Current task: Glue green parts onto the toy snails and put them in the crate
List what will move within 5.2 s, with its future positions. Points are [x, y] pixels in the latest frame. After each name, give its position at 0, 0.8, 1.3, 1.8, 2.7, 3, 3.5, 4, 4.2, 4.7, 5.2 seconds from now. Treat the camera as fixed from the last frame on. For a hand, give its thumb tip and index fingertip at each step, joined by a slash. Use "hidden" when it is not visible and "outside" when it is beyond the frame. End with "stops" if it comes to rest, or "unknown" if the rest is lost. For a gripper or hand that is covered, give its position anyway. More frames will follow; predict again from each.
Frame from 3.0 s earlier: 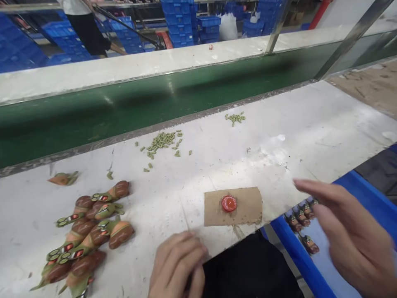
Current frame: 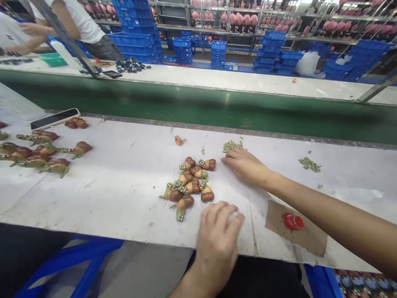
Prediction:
brown and green toy snail: [207, 193] [227, 197] [261, 233] [287, 250] [278, 234] [278, 234] [291, 246] [292, 251] [291, 251] [292, 252] [282, 242]
small green part: hidden [238, 158] [270, 195] [324, 258] [308, 216] [313, 220] [320, 240] [311, 241] [309, 242] [305, 243] [290, 229]
left hand: [224, 222]/[244, 219] [215, 198]/[225, 201] [274, 237]/[276, 223] [312, 252]/[318, 265] [291, 239]/[294, 231] [290, 240]/[291, 230] [300, 249]/[307, 241] [303, 256]/[313, 249] [304, 257]/[312, 251] [303, 260]/[321, 253] [293, 240]/[284, 232]
right hand: [229, 163]/[221, 166] [239, 161]/[235, 163] [301, 235]/[293, 233] [323, 258]/[324, 254] [315, 219]/[304, 221] [319, 223]/[307, 222] [320, 238]/[318, 236] [310, 240]/[313, 240] [309, 241]/[310, 239] [306, 243]/[303, 241] [319, 173]/[309, 163]

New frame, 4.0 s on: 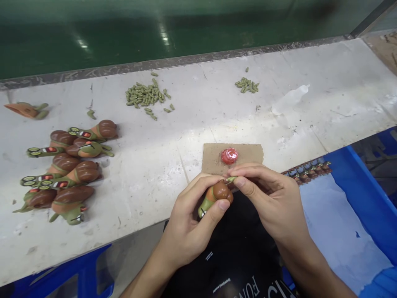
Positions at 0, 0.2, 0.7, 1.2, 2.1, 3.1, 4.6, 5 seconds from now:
brown and green toy snail: [216, 197] [217, 197] [216, 198] [208, 193] [211, 196] [215, 191] [214, 188] [214, 187]
small green part: [230, 180] [229, 181] [226, 184] [213, 175] [218, 179] [216, 172] stops
small green part: hidden hidden hidden hidden hidden [246, 196] [247, 156] [234, 173]
left hand: [227, 197]/[234, 186] [227, 197]/[234, 188] [227, 200]/[240, 187] [210, 188]/[212, 179] [213, 192]/[214, 183] [241, 188]/[227, 186] [224, 189]/[223, 179] [229, 192]/[225, 182]
right hand: [232, 177]/[230, 178] [231, 179]/[228, 178] [229, 182]/[221, 184] [251, 96]/[240, 87] [241, 94]/[236, 98] [240, 199]/[241, 195] [246, 156]/[245, 159] [233, 171]/[232, 172]

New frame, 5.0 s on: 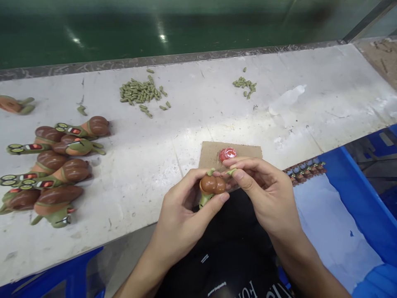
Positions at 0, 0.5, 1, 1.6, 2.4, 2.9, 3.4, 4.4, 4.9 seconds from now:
brown and green toy snail: [211, 187] [213, 187] [215, 197] [264, 225] [292, 196] [298, 196] [297, 195] [290, 182] [295, 199]
small green part: [210, 172] [213, 173] [213, 183] hidden hidden hidden hidden hidden hidden
small green part: [231, 172] [228, 177] [225, 186] hidden hidden hidden hidden hidden hidden
left hand: [226, 191]/[222, 182] [228, 191]/[225, 182] [225, 200]/[226, 190] [267, 229]/[259, 203] [255, 204]/[253, 196] [255, 200]/[252, 195] [253, 199]/[252, 194] [250, 199]/[251, 196] [245, 231]/[261, 222]
right hand: [230, 170]/[229, 171] [229, 175]/[227, 177] [226, 186]/[222, 192] [269, 232]/[253, 219] [288, 192]/[293, 190] [285, 199]/[288, 200] [282, 200]/[284, 202] [274, 189]/[278, 188] unknown

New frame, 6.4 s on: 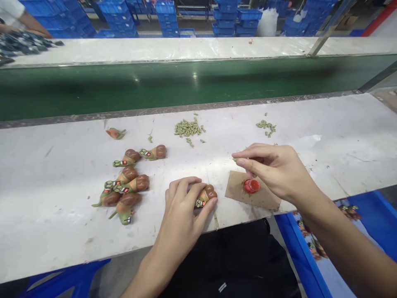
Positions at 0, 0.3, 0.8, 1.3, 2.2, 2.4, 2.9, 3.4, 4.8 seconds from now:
brown and green toy snail: [205, 196] [216, 203] [239, 209] [239, 207] [232, 214] [232, 214] [231, 216] [221, 207] [224, 208]
small green part: [234, 159] [263, 178] [256, 181] [259, 185] [252, 200] [249, 201] [243, 202] [232, 192] [235, 195]
left hand: [208, 197]/[209, 191] [225, 202]/[222, 189] [244, 208]/[251, 201] [246, 206]/[250, 199] [244, 214]/[248, 205] [245, 215]/[251, 209] [243, 216]/[249, 210] [231, 201]/[231, 197] [234, 204]/[233, 202]
right hand: [235, 160]/[232, 161] [264, 176]/[261, 178] [263, 181]/[255, 184] [265, 185]/[256, 189] [252, 199]/[251, 198] [248, 199]/[247, 198] [244, 201]/[237, 201] [274, 146]/[266, 140] [268, 140]/[260, 141]

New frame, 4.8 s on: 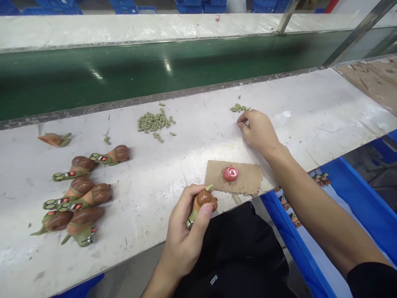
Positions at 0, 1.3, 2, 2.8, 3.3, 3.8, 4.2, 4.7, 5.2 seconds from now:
brown and green toy snail: [202, 204] [217, 199] [218, 194] [223, 200] [225, 203] [228, 209] [258, 223] [363, 190] hidden
small green part: [209, 188] [218, 180] [218, 180] [221, 188] [226, 192] [232, 198] [258, 213] hidden hidden
small green part: hidden [245, 175] [235, 173] [241, 189] [239, 191] [239, 197] [264, 218] hidden hidden
left hand: [207, 198]/[209, 195] [225, 199]/[224, 191] [222, 193]/[220, 185] [229, 201]/[231, 192] [232, 204]/[235, 196] [233, 211]/[239, 201] [257, 232]/[260, 226] [260, 233]/[266, 224] [253, 223]/[264, 229]
right hand: [243, 124]/[235, 126] [248, 175]/[241, 176] [242, 170]/[233, 179] [240, 186]/[236, 187] [240, 189]/[236, 188] [240, 196]/[234, 200] [276, 241]/[259, 222] [315, 203]/[313, 199] unknown

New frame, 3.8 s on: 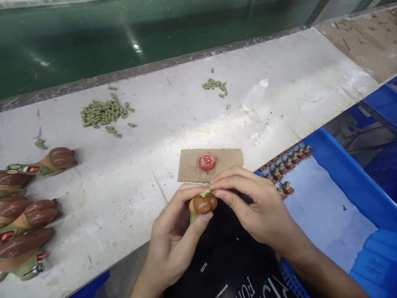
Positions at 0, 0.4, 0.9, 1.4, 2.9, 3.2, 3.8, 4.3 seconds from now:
brown and green toy snail: [203, 204] [236, 214] [345, 164] hidden [290, 164] [289, 167] [279, 191] hidden
small green part: [205, 193] [239, 200] hidden hidden hidden hidden hidden hidden
small green part: [212, 191] [245, 204] hidden hidden hidden hidden hidden hidden
left hand: [208, 206]/[211, 195] [239, 219]/[242, 213] [244, 218]/[249, 208] [238, 209]/[248, 213] [235, 210]/[245, 215] [236, 210]/[246, 216] [210, 246]/[226, 248] [38, 168]/[55, 160]
right hand: [213, 189]/[205, 196] [257, 226]/[238, 212] [297, 177]/[296, 173] unknown

